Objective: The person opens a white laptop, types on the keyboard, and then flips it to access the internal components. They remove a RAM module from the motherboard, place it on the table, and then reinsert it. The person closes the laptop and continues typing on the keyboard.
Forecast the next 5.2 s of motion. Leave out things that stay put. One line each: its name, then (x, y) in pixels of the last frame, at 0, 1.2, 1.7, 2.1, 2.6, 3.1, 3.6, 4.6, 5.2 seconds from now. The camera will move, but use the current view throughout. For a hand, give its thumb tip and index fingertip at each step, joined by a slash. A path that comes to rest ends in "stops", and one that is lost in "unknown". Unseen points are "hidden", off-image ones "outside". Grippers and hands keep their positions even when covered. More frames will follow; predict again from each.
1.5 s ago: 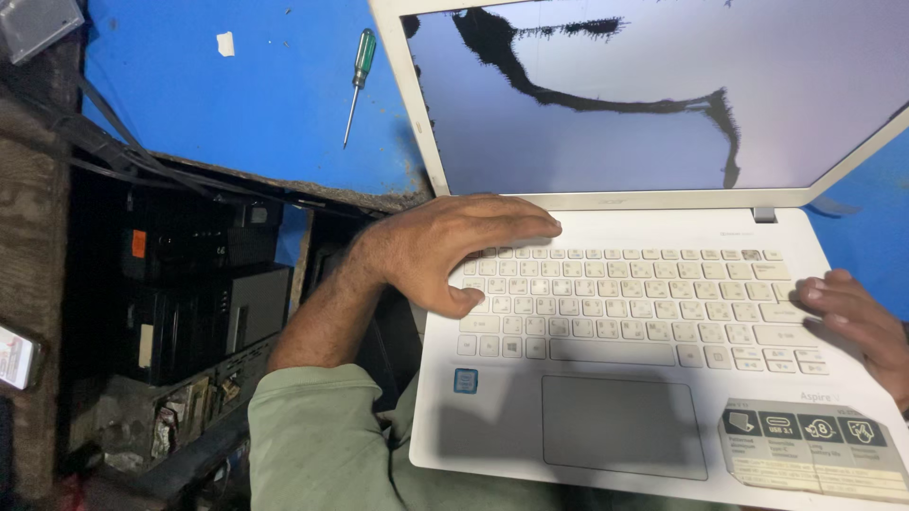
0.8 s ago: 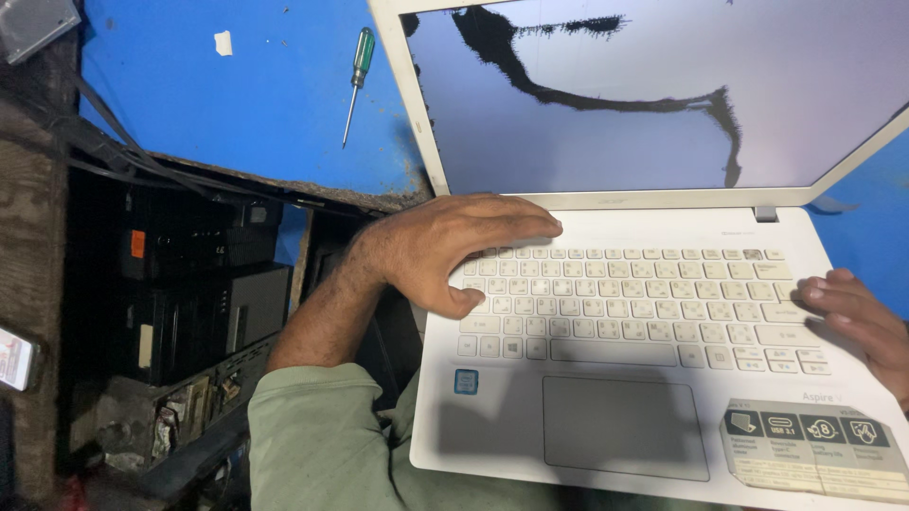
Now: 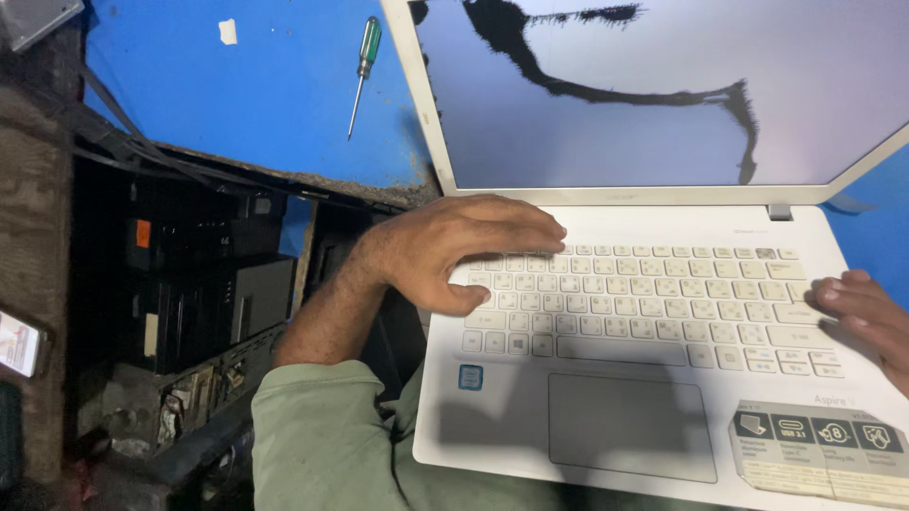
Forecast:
white laptop: (636, 260) (641, 235) (632, 241) (621, 239) (626, 244) (634, 252) stops
left hand: (475, 291)/(558, 243) (463, 330)/(538, 338) (456, 333)/(525, 343) (455, 339)/(525, 345) (457, 344)/(528, 349) (499, 324)/(552, 225) (511, 329)/(558, 230) stops
right hand: (780, 389)/(846, 317) outside/(855, 278) outside/(791, 236) outside/(780, 240) outside/(812, 240) (892, 358)/(836, 253) (790, 317)/(836, 248) (797, 332)/(841, 248) (786, 332)/(847, 244)

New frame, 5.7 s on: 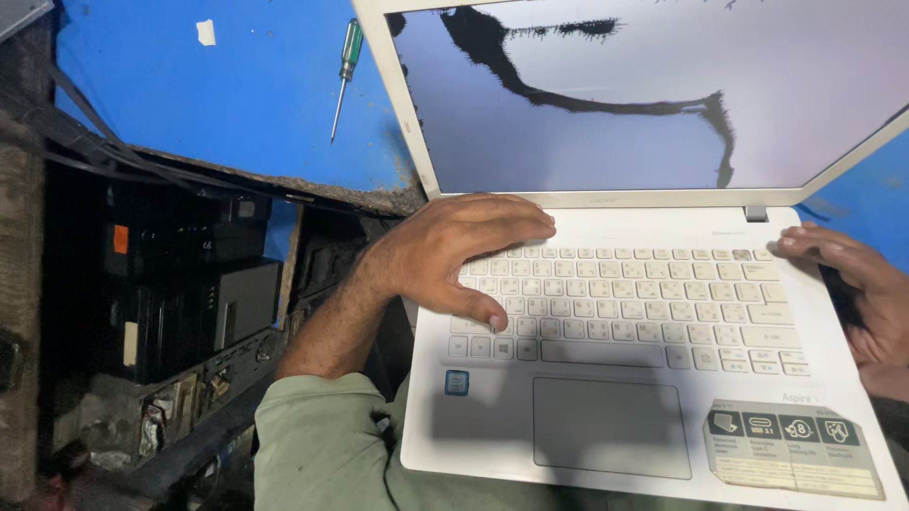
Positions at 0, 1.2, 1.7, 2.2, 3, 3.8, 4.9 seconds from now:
white laptop: (614, 260) (621, 250) (615, 237) (610, 244) (613, 248) stops
left hand: (499, 335)/(542, 228) (449, 339)/(511, 340) (449, 331)/(511, 337) (447, 335)/(513, 337) (453, 340)/(517, 342) (452, 341)/(517, 343) (474, 302)/(535, 262)
right hand: (761, 338)/(828, 245) (852, 344)/(796, 245) outside/(781, 235) outside/(774, 238) outside/(791, 244) outside/(792, 237) outside/(798, 250)

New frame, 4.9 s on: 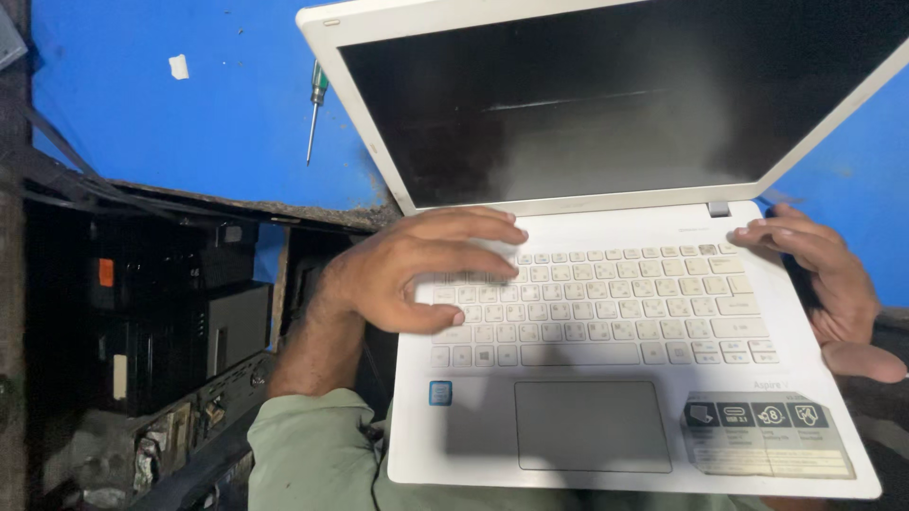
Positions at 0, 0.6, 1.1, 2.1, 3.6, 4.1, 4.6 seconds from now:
white laptop: (585, 260) (592, 269) (590, 269) (600, 252) (593, 248) (591, 236) (588, 234)
left hand: (452, 317)/(507, 274) (479, 336)/(522, 247) (487, 349)/(523, 229) (482, 356)/(516, 215) (394, 167)/(393, 175) (383, 162)/(387, 187) (386, 169)/(394, 176)
right hand: (888, 361)/(767, 245) (749, 331)/(787, 242) (749, 338)/(790, 235) (740, 246)/(724, 296) (891, 352)/(790, 225) (906, 340)/(775, 219) (904, 336)/(775, 215)

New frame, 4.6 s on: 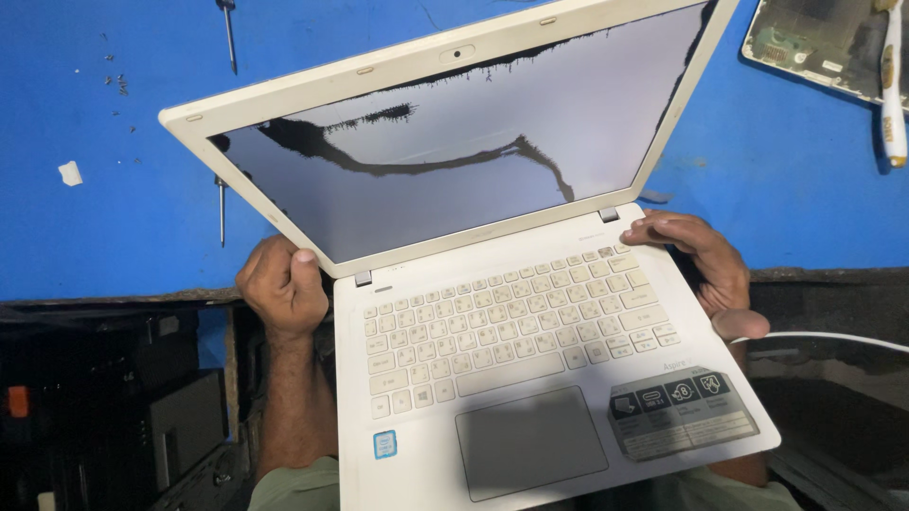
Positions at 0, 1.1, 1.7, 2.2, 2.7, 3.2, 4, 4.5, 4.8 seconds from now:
white laptop: (497, 280) (505, 300) (504, 302) (504, 301) (519, 290) (522, 288) (504, 301) (506, 299) (499, 300)
left hand: (302, 249)/(315, 252) (318, 256)/(322, 269) (327, 264)/(324, 265) (318, 278)/(323, 268) (299, 292)/(303, 285) (317, 355)/(335, 325) (331, 483)/(379, 382) (356, 463)/(371, 378) (311, 456)/(378, 374)
right hand: (765, 329)/(651, 235) (676, 335)/(675, 243) (716, 344)/(675, 250) (682, 335)/(668, 244) (669, 328)/(677, 238) (665, 334)/(676, 233) (663, 334)/(674, 239) (666, 335)/(672, 235) (708, 337)/(665, 250)

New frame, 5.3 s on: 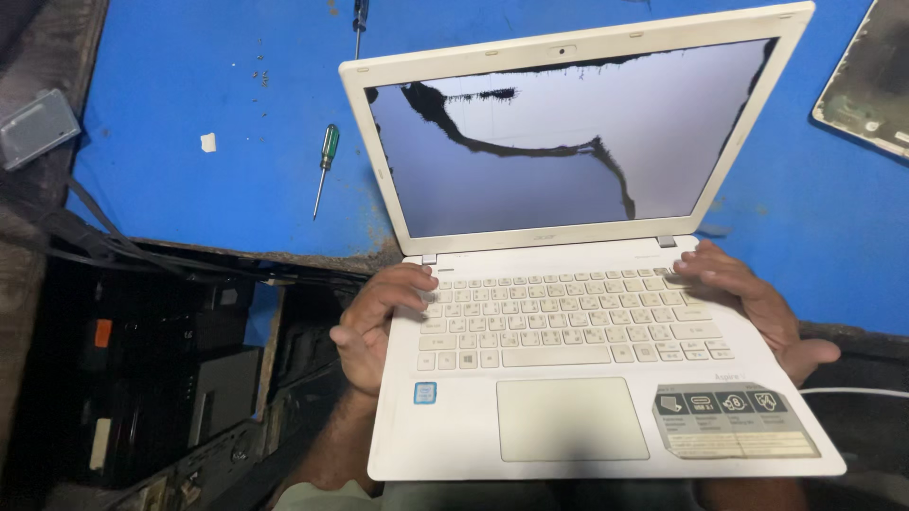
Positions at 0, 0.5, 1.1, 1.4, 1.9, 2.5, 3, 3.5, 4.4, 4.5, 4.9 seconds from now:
white laptop: (557, 280) (536, 262) (555, 182) (567, 171) (566, 158) (583, 147) (568, 156) (562, 159) (560, 144) stops
black charger cable: hidden hidden (387, 270) (387, 270) (387, 270) (398, 280) (398, 274) (399, 276) (383, 280) (377, 294) (351, 326)
left hand: (332, 330)/(425, 312) (298, 213)/(388, 220) (310, 186)/(356, 143) (328, 162)/(379, 128) (343, 144)/(404, 145) (392, 240)/(390, 228) (397, 244)/(394, 233) (388, 246)/(386, 236) (367, 246)/(378, 225) (354, 265)/(361, 242) (325, 290)/(333, 299)
right hand: (829, 352)/(698, 293) (879, 340)/(719, 261) (814, 198)/(749, 156) (758, 194)/(754, 176) (816, 140)/(751, 144) (823, 173)/(751, 187) (807, 236)/(741, 178) (790, 238)/(747, 180) (780, 210)/(734, 171) (783, 211)/(739, 164) (783, 217)/(744, 168)

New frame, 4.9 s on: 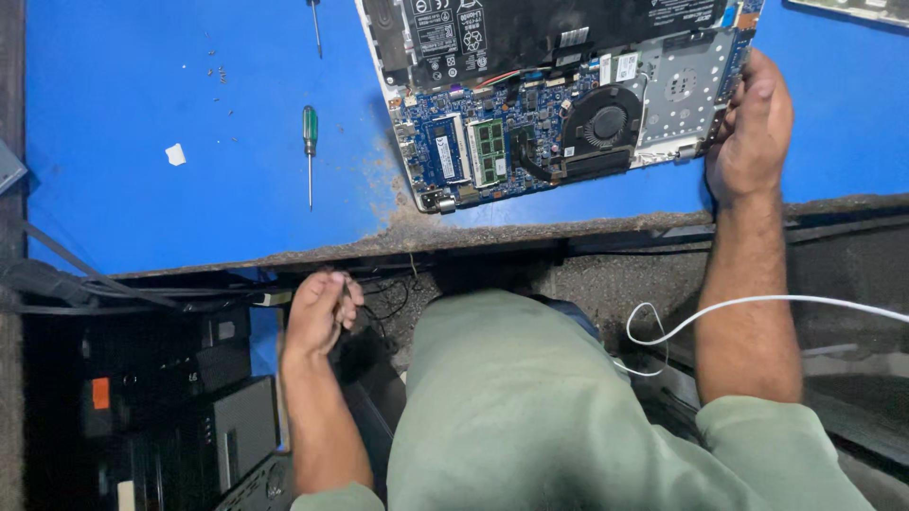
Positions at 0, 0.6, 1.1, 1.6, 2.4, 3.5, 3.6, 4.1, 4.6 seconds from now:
white laptop: (554, 77) (548, 71) (545, 76) (552, 75) (564, 66) (557, 60) (556, 61) (533, 57) (533, 57)
black charger cable: (366, 312) (378, 298) stops
left hand: (338, 273)/(348, 281) (288, 162)/(302, 163) (303, 175)/(302, 166) (378, 311)/(385, 305) (349, 176)/(350, 182) (358, 182)/(358, 173) (361, 176)/(352, 161) (418, 68)/outside (450, 73)/outside
right hand: (773, 83)/(724, 60) (742, 84)/(721, 46) (738, 87)/(721, 49) (738, 90)/(727, 51) (725, 91)/(718, 56) (729, 86)/(713, 51) (725, 85)/(728, 41) (555, 81)/(544, 21) (498, 71)/(468, 10)

